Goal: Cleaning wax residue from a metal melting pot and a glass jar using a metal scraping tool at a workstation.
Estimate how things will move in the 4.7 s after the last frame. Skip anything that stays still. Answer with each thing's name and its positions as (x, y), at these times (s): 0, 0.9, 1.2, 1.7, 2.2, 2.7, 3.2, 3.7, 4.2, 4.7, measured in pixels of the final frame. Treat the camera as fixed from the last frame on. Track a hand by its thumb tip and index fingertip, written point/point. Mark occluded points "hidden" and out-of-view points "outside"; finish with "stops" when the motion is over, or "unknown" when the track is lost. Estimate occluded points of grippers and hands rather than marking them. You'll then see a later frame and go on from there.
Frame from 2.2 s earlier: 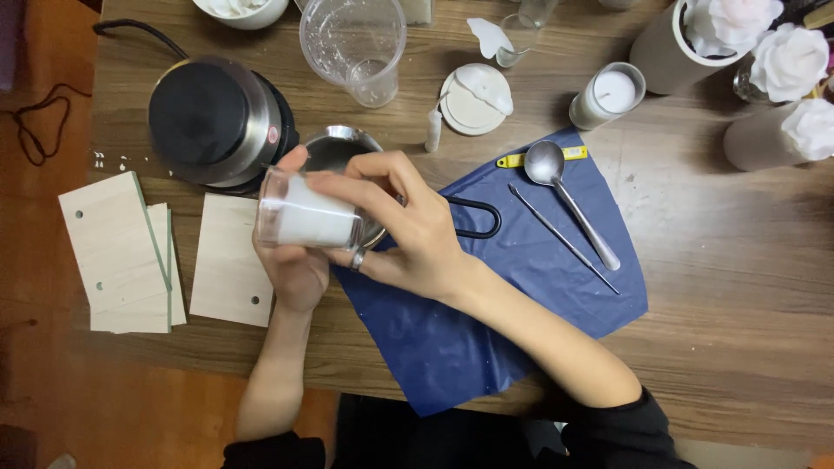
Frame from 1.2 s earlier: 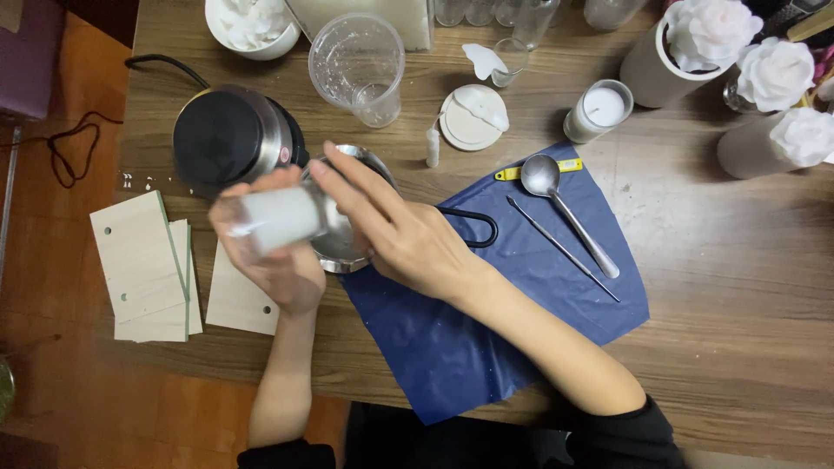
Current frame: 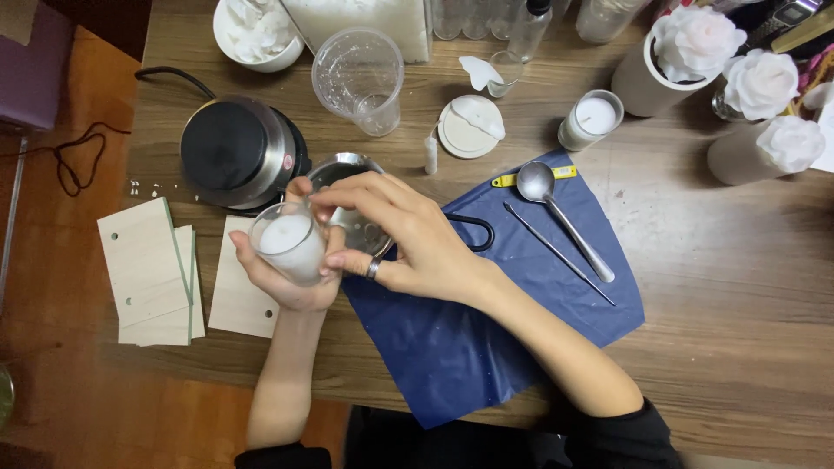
glass jar with white candle wax: (291, 244) (325, 250) (317, 251) (287, 246) (279, 248) (282, 237) (308, 242) (322, 251) (303, 254) (313, 254)
long double-ended metal scraping tool: hidden hidden (520, 308) (520, 308) (520, 308) (508, 312) (485, 324) (452, 208) (431, 210) (428, 213)
left hand: (230, 231)/(306, 185) (376, 248)/(298, 217) (365, 260)/(295, 220) (328, 219)/(301, 211) (327, 221)/(303, 210) (226, 286)/(287, 200) (246, 228)/(326, 201) (375, 243)/(319, 206) (324, 218)/(300, 216) (320, 224)/(318, 212)
right hand: (320, 259)/(309, 200) (341, 285)/(323, 210) (351, 279)/(329, 221) (401, 192)/(392, 185) (664, 46)/(640, 58) (490, 320)/(498, 294) (470, 319)/(462, 303) (452, 220)/(422, 219) (373, 230)/(380, 221) (365, 228)/(371, 224)

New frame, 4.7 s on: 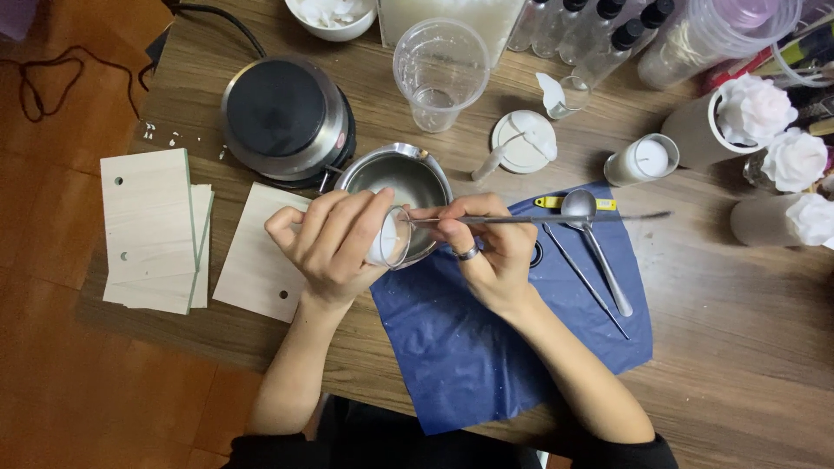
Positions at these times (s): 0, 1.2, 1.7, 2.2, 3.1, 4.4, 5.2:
long double-ended metal scraping tool: (534, 219) (522, 197) (518, 193) (516, 194) (514, 188) (520, 185) (520, 193)
left hand: (396, 208)/(396, 195) (403, 204)/(398, 188) (411, 205)/(399, 191) (414, 204)/(402, 192) (413, 206)/(403, 195) (407, 208)/(402, 190) (403, 209)/(400, 191)
right hand: (441, 221)/(443, 217) (428, 205)/(430, 204) stops

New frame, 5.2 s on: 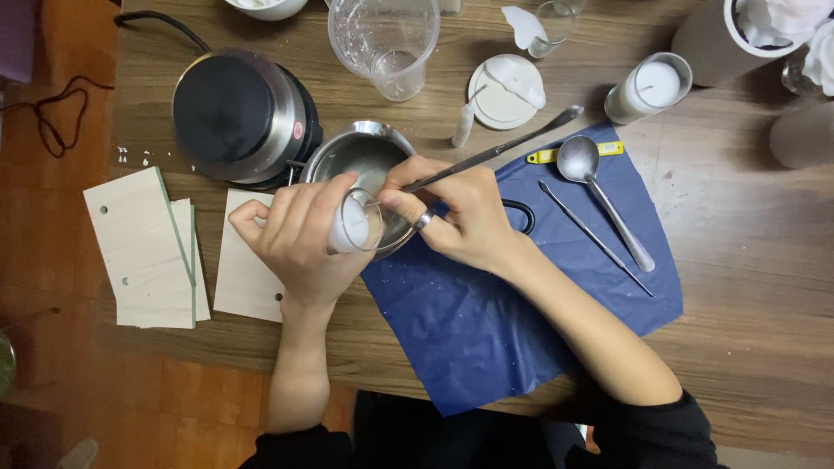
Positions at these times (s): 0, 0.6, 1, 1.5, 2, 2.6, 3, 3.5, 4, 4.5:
glass jar with white candle wax: (353, 221) (353, 223) (352, 222) (351, 227) (348, 225) (344, 204) (341, 221) stops
long double-ended metal scraping tool: (472, 160) (472, 168) (470, 164) (471, 164) (469, 165) (483, 155) (470, 171) (463, 180) (463, 191) (464, 196)
left hand: (365, 195)/(354, 178) (368, 196)/(354, 179) (363, 192)/(353, 177) (357, 192)/(351, 181) (347, 187)/(345, 183) (337, 171)/(338, 162) (352, 192)/(341, 187) (351, 197)/(342, 193) (354, 199)/(337, 192) (357, 201)/(344, 192)
right hand: (378, 192)/(381, 193) (380, 197)/(380, 200) (378, 197)/(382, 201) (380, 196)/(384, 200) (385, 199)/(388, 205) (388, 171)/(387, 173) (376, 187)/(373, 194) (373, 194)/(366, 198) (367, 208)/(362, 211) (370, 211)/(361, 211)

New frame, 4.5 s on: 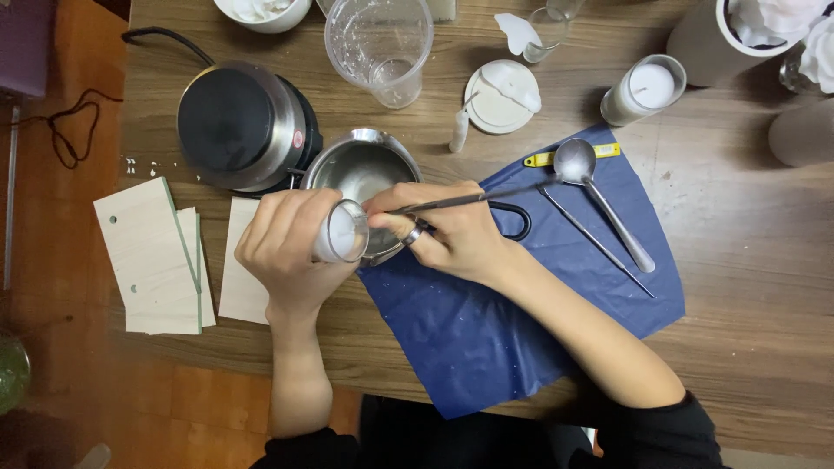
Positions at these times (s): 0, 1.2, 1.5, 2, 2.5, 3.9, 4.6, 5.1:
long double-ended metal scraping tool: (459, 201) (462, 184) (462, 172) (467, 181) (462, 180) (471, 185) (467, 192) (471, 200)
right hand: (366, 217)/(358, 217) (379, 207)/(374, 216) (381, 201)/(378, 211) (381, 210)/(376, 216) (381, 213)/(375, 219) (383, 207)/(375, 213) (380, 215)/(374, 220) (379, 217)/(370, 223)

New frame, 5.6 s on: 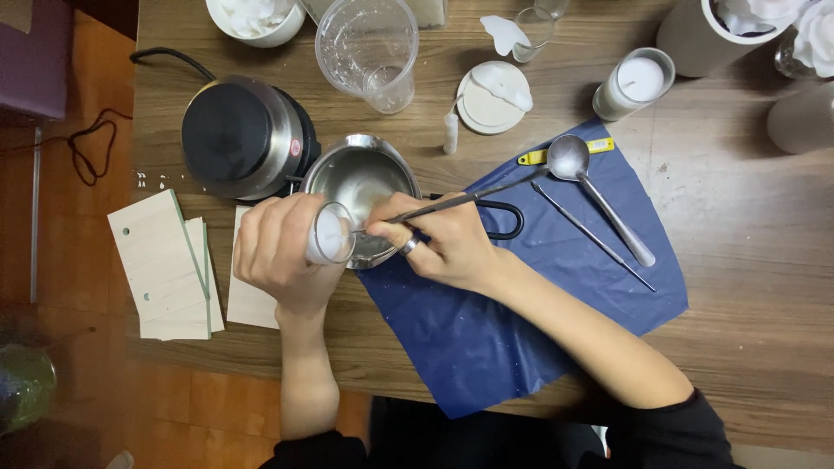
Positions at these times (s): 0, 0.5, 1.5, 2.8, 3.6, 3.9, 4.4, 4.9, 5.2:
glass jar with white candle wax: (330, 233) (334, 232) (327, 217) (303, 221) (301, 220) (304, 219) (304, 222) stops
long double-ended metal scraping tool: (452, 202) (450, 211) (450, 156) (430, 221) (419, 254) (418, 248) (427, 222) (457, 200) (456, 196)
left hand: (341, 197)/(323, 203) (327, 199)/(327, 201) (322, 186)/(321, 187) (311, 180)/(316, 188) (307, 184)/(311, 190) (309, 183)/(313, 189) (308, 184)/(312, 189) (309, 184)/(308, 191) (329, 198)/(303, 199)
right hand: (368, 224)/(359, 227) (370, 220)/(363, 220) (358, 200)/(372, 186) (354, 219)/(356, 220) (342, 240)/(339, 240) (346, 225)/(343, 228) (341, 231)/(341, 231) (362, 203)/(360, 204) (347, 212)/(346, 216)

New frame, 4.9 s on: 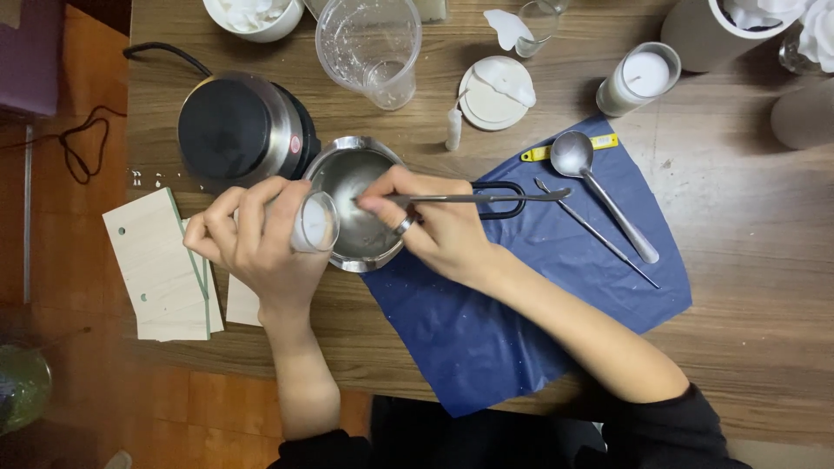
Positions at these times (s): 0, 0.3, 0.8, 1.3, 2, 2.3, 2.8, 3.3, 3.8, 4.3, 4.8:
glass jar with white candle wax: (309, 223) (307, 227) (297, 230) (297, 235) (309, 235) (312, 235) (318, 237) (319, 234) (314, 234) (325, 234) (329, 234)
long double-ended metal scraping tool: (461, 198) (462, 193) (456, 210) (459, 200) (458, 196) (458, 195) (461, 198) (453, 192) (484, 185) (455, 190) (449, 193)
left hand: (309, 181)/(309, 190) (330, 196)/(304, 197) (335, 203)/(301, 201) (330, 207)/(300, 200) (344, 206)/(312, 205) (345, 206)/(315, 204) (332, 207)/(318, 207) (328, 206)/(321, 205) (334, 202)/(315, 205) (330, 203)/(326, 204) (332, 202)/(329, 203)
right hand: (365, 201)/(363, 202) (350, 211)/(349, 215) (350, 221)/(347, 218) (357, 217)/(352, 218) (355, 220)/(350, 224) (357, 222)/(351, 228) (354, 219)/(350, 228) (357, 220)/(354, 229) (363, 210)/(360, 217) (353, 220)/(353, 224) (353, 223)/(359, 229)

